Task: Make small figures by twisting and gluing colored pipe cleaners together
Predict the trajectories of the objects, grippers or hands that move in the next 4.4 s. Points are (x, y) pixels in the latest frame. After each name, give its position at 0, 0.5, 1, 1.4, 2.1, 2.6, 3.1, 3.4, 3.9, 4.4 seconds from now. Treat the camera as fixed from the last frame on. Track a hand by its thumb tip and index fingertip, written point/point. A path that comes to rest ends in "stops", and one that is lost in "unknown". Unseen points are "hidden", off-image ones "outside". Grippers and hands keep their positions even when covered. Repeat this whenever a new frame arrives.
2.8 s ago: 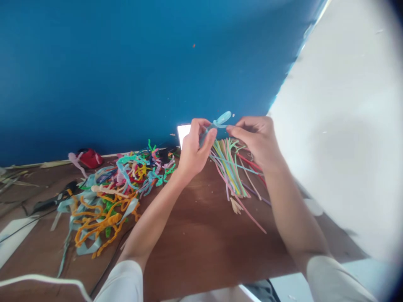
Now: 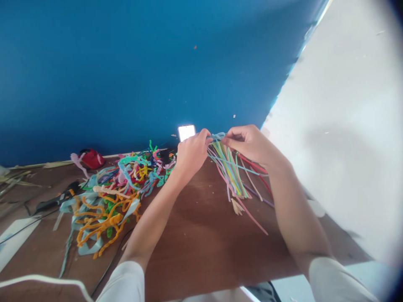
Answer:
light blue pipe cleaner figure: (213, 137) (213, 137) (213, 154) (210, 158) (209, 137) (214, 154) (217, 146) (214, 144) (214, 139) (212, 147)
left hand: (210, 140)/(209, 139) (209, 139)/(211, 142) (209, 153)/(208, 161) (204, 158)/(203, 162) (203, 141)/(205, 147) (212, 158)/(209, 166) (215, 149)/(212, 158) (209, 145)/(208, 155) (213, 137)/(211, 149) (209, 147)/(202, 156)
right hand: (218, 141)/(225, 148) (214, 145)/(222, 152) (216, 150)/(219, 151) (212, 151)/(215, 157) (213, 144)/(216, 146) (216, 143)/(225, 144) (219, 136)/(222, 144) (217, 141)/(219, 149) (217, 147)/(220, 153) (218, 144)/(218, 151)

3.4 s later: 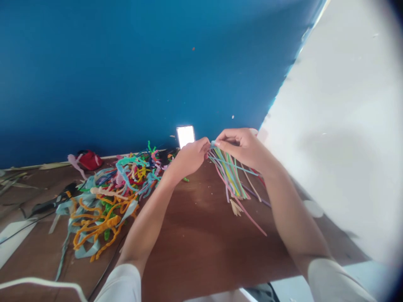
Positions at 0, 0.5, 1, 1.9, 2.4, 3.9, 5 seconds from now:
light blue pipe cleaner figure: (212, 144) (213, 140) (211, 148) (211, 153) (208, 135) (219, 157) (212, 137)
left hand: (208, 146)/(207, 155) (212, 138)/(209, 149) (207, 147)/(201, 157) (208, 150)/(203, 161) (208, 132)/(205, 145) (222, 153)/(214, 166) (212, 133)/(210, 148)
right hand: (215, 142)/(217, 149) (215, 148)/(219, 154) (216, 144)/(217, 152) (217, 145)/(218, 152) (214, 143)/(217, 151) (219, 154)/(224, 156) (216, 143)/(221, 147)

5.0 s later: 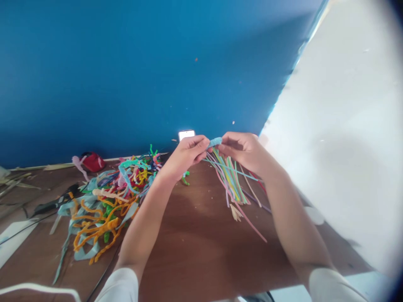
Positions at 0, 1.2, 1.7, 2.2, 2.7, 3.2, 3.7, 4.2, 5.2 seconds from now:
light blue pipe cleaner figure: (213, 143) (213, 137) (216, 146) (215, 149) (214, 151) (213, 151) (213, 152) (214, 148) (207, 152)
left hand: (213, 139)/(211, 152) (214, 142)/(211, 140) (216, 145)/(214, 157) (219, 145)/(213, 158) (218, 146)/(215, 157) (217, 145)/(216, 155) (216, 147)/(216, 154) (216, 150)/(213, 162) (214, 155)/(213, 150)
right hand: (216, 148)/(221, 152) (218, 138)/(215, 137) (219, 145)/(219, 147) (220, 150)/(219, 151) (220, 149)/(217, 151) (220, 148)/(214, 150) (221, 150)/(216, 151) (223, 143)/(217, 143) (211, 149)/(207, 141)

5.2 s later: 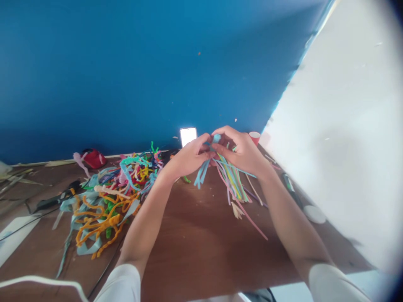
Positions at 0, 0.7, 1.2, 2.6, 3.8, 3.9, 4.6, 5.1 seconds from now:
light blue pipe cleaner figure: (210, 149) (208, 146) (210, 140) (218, 135) (215, 129) (215, 129) (220, 137) (216, 136)
left hand: (216, 152)/(216, 147) (212, 142)/(207, 143) (211, 143)/(209, 141) (216, 149)/(209, 158) (214, 137)/(213, 140) (214, 137)/(214, 140) (216, 141)/(217, 147) (214, 141)/(214, 146)
right hand: (214, 146)/(210, 139) (217, 152)/(218, 151) (219, 156)/(219, 157) (218, 138)/(222, 143) (221, 136)/(221, 141) (222, 135)/(221, 140) (218, 135)/(224, 148) (222, 131)/(225, 136)

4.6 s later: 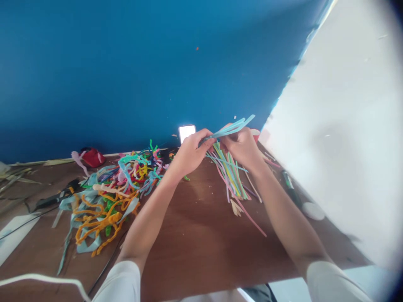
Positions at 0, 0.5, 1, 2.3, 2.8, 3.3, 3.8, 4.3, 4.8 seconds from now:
light blue pipe cleaner figure: (219, 134) (215, 133) (211, 134) (212, 129) (211, 127) stops
left hand: (215, 138)/(216, 145) (213, 138)/(212, 144) (209, 135)/(206, 146) (213, 137)/(208, 137) (211, 134)/(208, 135) (209, 132)/(209, 132) (209, 135)/(208, 131) (205, 133)/(205, 132) (206, 131)/(207, 131)
right hand: (217, 132)/(222, 145) (221, 128)/(223, 133) (213, 137)/(212, 137) (221, 126)/(221, 133) (219, 130)/(217, 135) (220, 128)/(222, 133) (220, 127)/(217, 131) (217, 129)/(214, 137) (220, 127)/(222, 122)

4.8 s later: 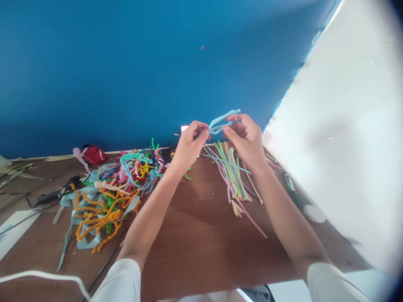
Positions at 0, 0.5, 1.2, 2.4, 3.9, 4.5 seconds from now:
light blue pipe cleaner figure: (212, 128) (210, 131) (207, 136) (196, 153) (195, 146) (192, 148)
straight light blue pipe cleaner: (238, 167) (238, 167) (238, 167) (235, 165) (196, 138) (203, 117)
left hand: (209, 130)/(210, 130) (208, 132)/(211, 133) (204, 146)/(211, 138) (198, 163)/(196, 166) (206, 152)/(202, 148) (199, 138)/(199, 145)
right hand: (224, 127)/(225, 122) (216, 141)/(219, 146) (237, 122)/(235, 115) (217, 162)/(218, 156) (214, 153)/(208, 155) (220, 134)/(212, 135)

